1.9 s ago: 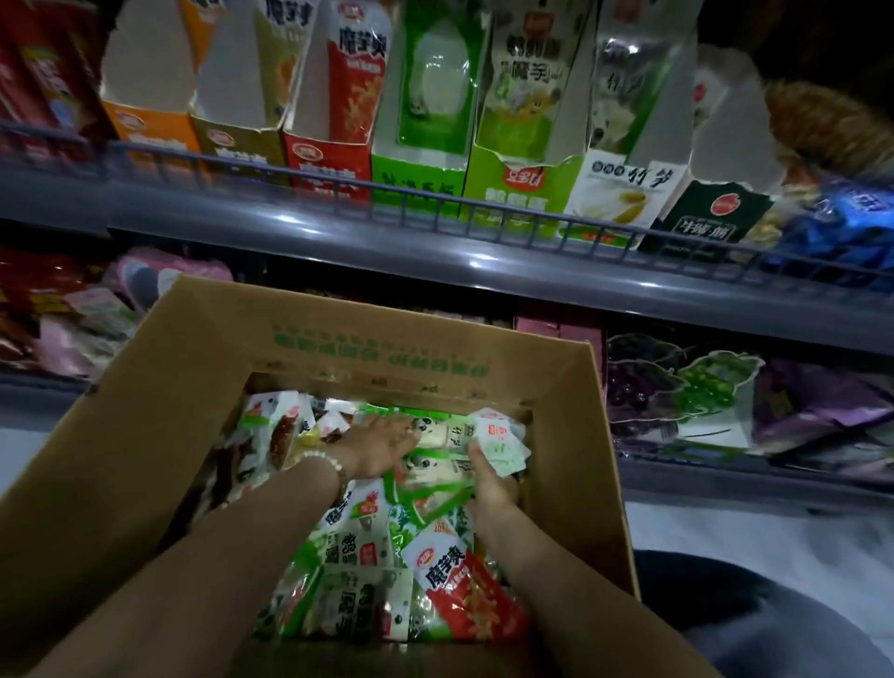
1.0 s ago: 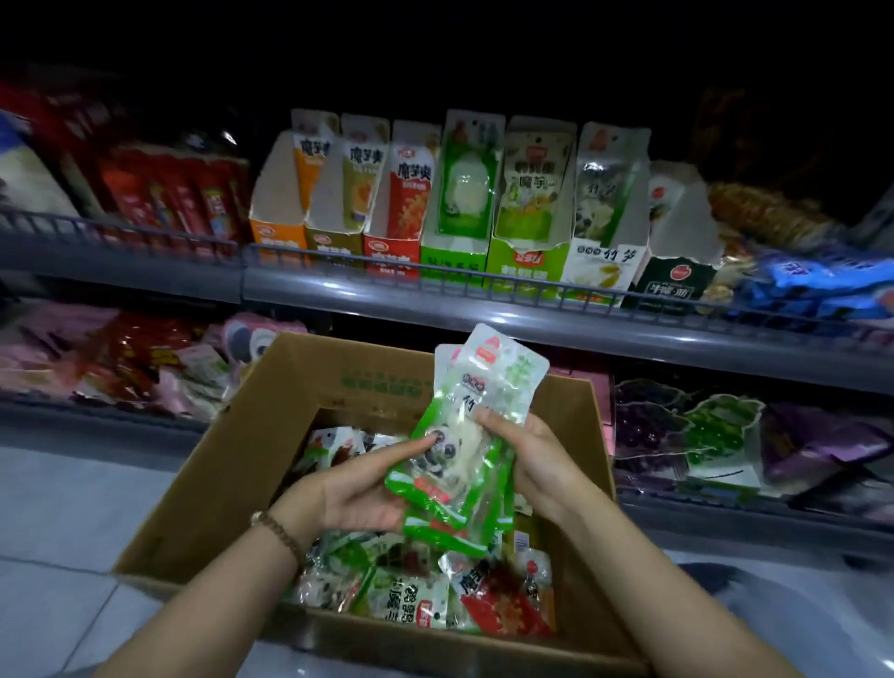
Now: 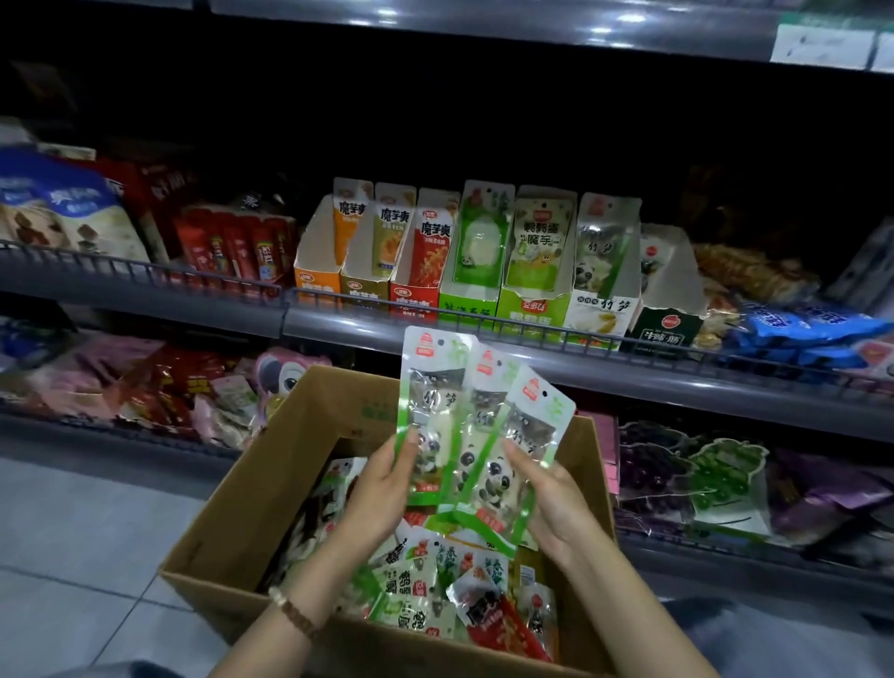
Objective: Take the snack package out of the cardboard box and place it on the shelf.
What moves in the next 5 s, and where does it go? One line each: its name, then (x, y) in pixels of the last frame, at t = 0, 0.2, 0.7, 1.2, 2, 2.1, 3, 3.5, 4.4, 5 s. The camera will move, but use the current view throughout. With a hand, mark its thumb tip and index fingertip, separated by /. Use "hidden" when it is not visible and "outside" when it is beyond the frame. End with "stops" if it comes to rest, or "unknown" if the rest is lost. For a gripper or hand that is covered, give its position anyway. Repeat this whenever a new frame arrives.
bunch of panda bamboo shoot packets: (478, 436) (486, 432) (513, 423) (577, 329) (606, 225) (603, 235) (596, 263) (601, 252) stops
left hand: (422, 428)/(437, 417) (425, 425)/(430, 414) (513, 482)/(510, 442) (574, 374)/(560, 330) (604, 273)/(580, 230) (598, 276)/(578, 235) (595, 275)/(577, 239) (582, 268)/(561, 236) (399, 496)/(382, 478) (453, 497)/(444, 512)
right hand: (495, 440)/(496, 441) (522, 436)/(513, 429) (516, 398)/(520, 387) (577, 342)/(577, 302) (601, 226)/(613, 222) (604, 235)/(613, 223) (615, 222)/(622, 209) (631, 239)/(636, 214) (472, 496)/(506, 487) (495, 528)/(512, 527)

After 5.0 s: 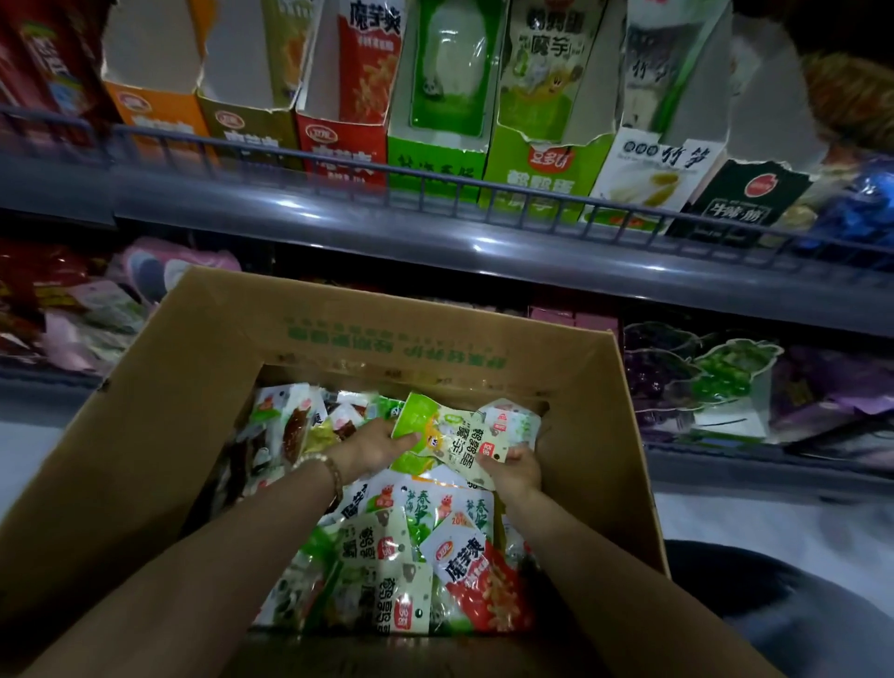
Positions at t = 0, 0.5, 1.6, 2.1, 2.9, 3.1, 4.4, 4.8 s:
cream and lime quail egg konjac packets: (447, 436) (442, 398) (518, 387) (587, 180) outside (544, 55) (552, 59) (552, 59)
left hand: (423, 432)/(412, 447) (402, 403)/(392, 405) (520, 466)/(479, 316) (558, 266)/(539, 112) (532, 30)/outside (516, 53)/(508, 14) (458, 175)/(426, 78) (382, 426)/(361, 365)
right hand: (474, 459)/(496, 459) (468, 398)/(491, 411) (499, 354)/(582, 266) (621, 125)/(602, 107) outside (538, 33)/outside (560, 142)/(568, 31) (485, 419)/(486, 360)

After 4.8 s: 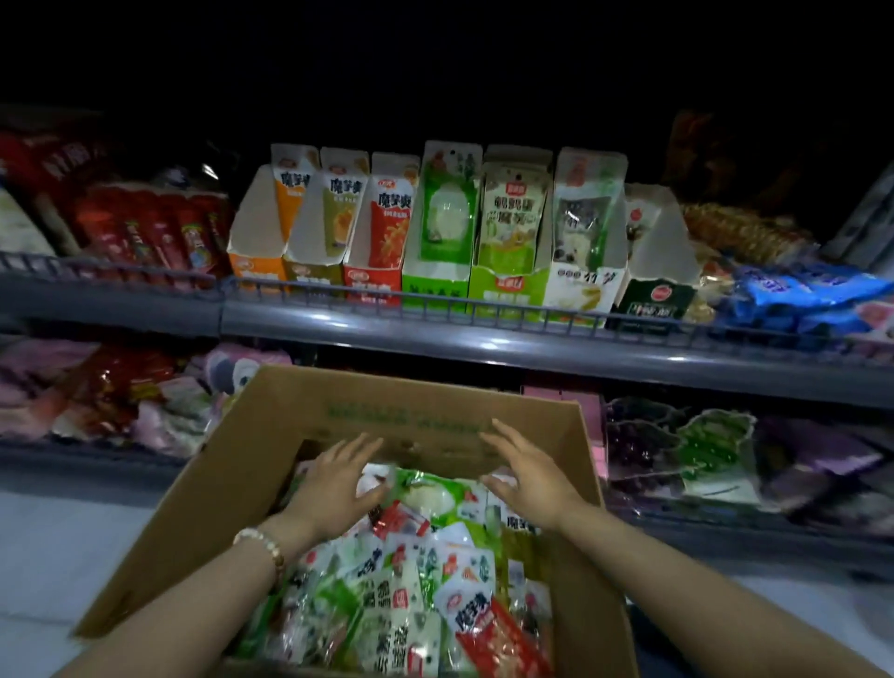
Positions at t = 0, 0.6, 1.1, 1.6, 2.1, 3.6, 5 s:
pair of bright green bamboo shoot packets: (454, 562) (427, 568) (434, 561) (450, 414) (413, 366) (451, 164) (447, 216)
left hand: (397, 480)/(382, 434) (401, 555)/(396, 535) (424, 514)/(407, 495) (449, 471)/(454, 451) (344, 396)/(358, 364) (417, 214)/(410, 195) (411, 350)/(404, 297)
right hand: (478, 475)/(479, 428) (432, 559)/(456, 546) (436, 523)/(446, 522) (484, 345)/(487, 331) (488, 376)/(476, 367) (455, 124)/(467, 93) (467, 336)/(461, 294)

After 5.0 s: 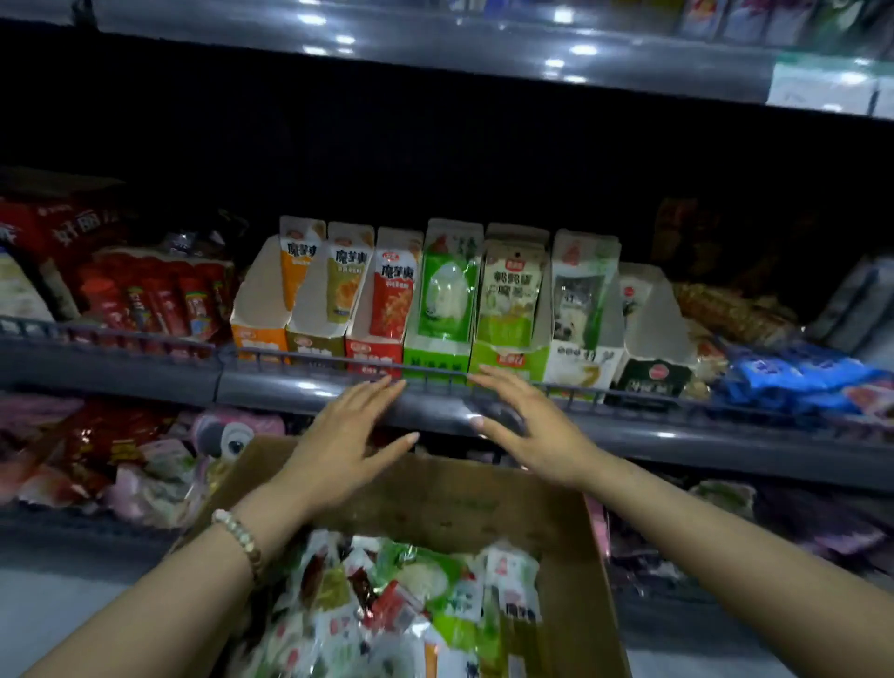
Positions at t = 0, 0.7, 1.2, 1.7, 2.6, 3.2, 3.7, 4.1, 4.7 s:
single bright green bamboo shoot packet: (426, 579) (426, 579) (426, 579) (430, 570) (395, 579) (459, 510) (474, 462) (455, 285) (446, 274)
single panda bamboo shoot packet: hidden hidden hidden hidden hidden (420, 520) (409, 436) (350, 346) (362, 304)
left hand: (415, 435)/(407, 374) (396, 578)/(380, 545) (412, 573)/(393, 550) (422, 566)/(395, 527) (425, 560)/(426, 533) (455, 549)/(457, 536) (444, 495)/(425, 456) (353, 340)/(356, 349) (365, 293)/(366, 297)
right hand: (471, 418)/(464, 373) (472, 569)/(522, 583) (472, 565)/(517, 572) (454, 572)/(466, 572) (433, 523)/(446, 473) (492, 471)/(463, 478) (508, 414)/(511, 381) (477, 255)/(481, 221) (462, 233)/(466, 215)

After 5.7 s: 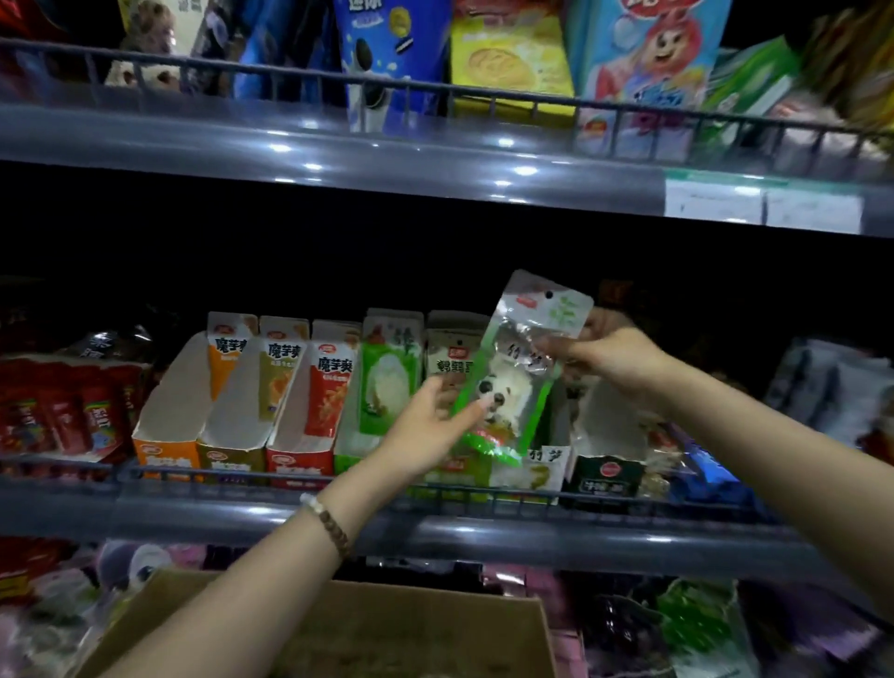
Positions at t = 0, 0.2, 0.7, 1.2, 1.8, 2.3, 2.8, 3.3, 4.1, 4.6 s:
single panda bamboo shoot packet: (517, 369) (554, 348) (546, 352) (523, 392) (527, 380) stops
left hand: (490, 398)/(466, 370) (519, 427)/(481, 382) (516, 449)/(495, 390) (519, 446)/(494, 394) (445, 504)/(429, 444) outside/(250, 658) outside outside outside outside
right hand: (536, 347)/(537, 332) (575, 331)/(581, 335) (559, 317)/(566, 322) (529, 357)/(534, 351) (515, 411)/(519, 380) (420, 670)/(421, 608) outside outside outside outside

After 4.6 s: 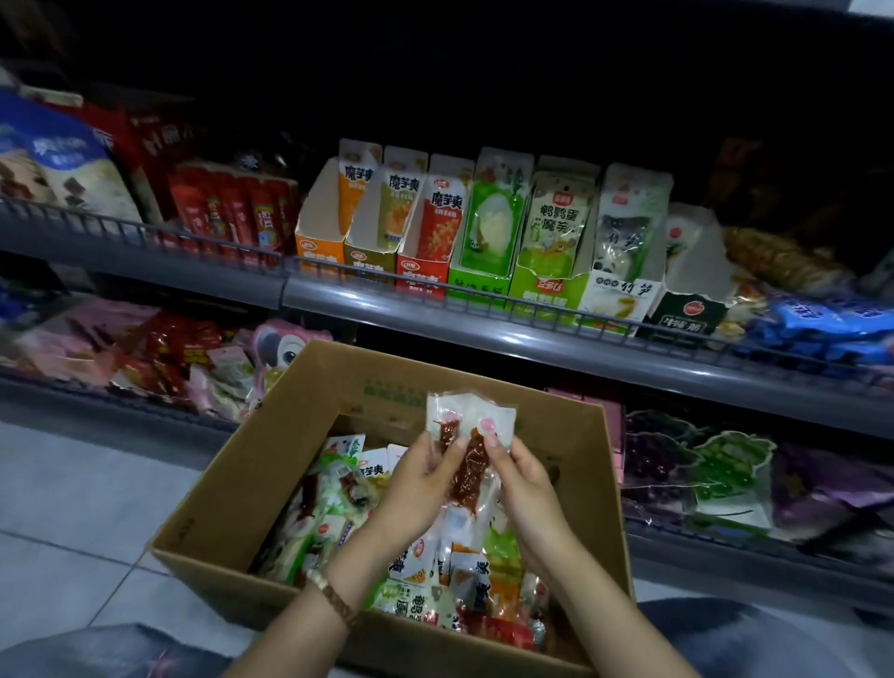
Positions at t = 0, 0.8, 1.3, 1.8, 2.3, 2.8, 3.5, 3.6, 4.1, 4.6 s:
clear packets of brown meat snack: (467, 461) (452, 459) (542, 402) (688, 310) (687, 244) (665, 262) (664, 264) (666, 263) (675, 246) (675, 246)
left hand: (473, 431)/(466, 447) (476, 428)/(485, 439) (549, 412)/(552, 400) (691, 308)/(699, 302) (682, 294)/(653, 255) (688, 289)/(678, 228) (681, 292)/(668, 238) (678, 294)/(662, 246) (646, 314)/(626, 260) (421, 450)/(403, 410)
right hand: (481, 437)/(468, 421) (484, 433)/(494, 386) (559, 367)/(561, 344) (705, 301)/(706, 249) (696, 237)/(693, 209) (662, 253)/(665, 224) (658, 244)/(663, 217) (660, 240)/(667, 214) (668, 271)/(662, 232) (499, 437)/(496, 404)

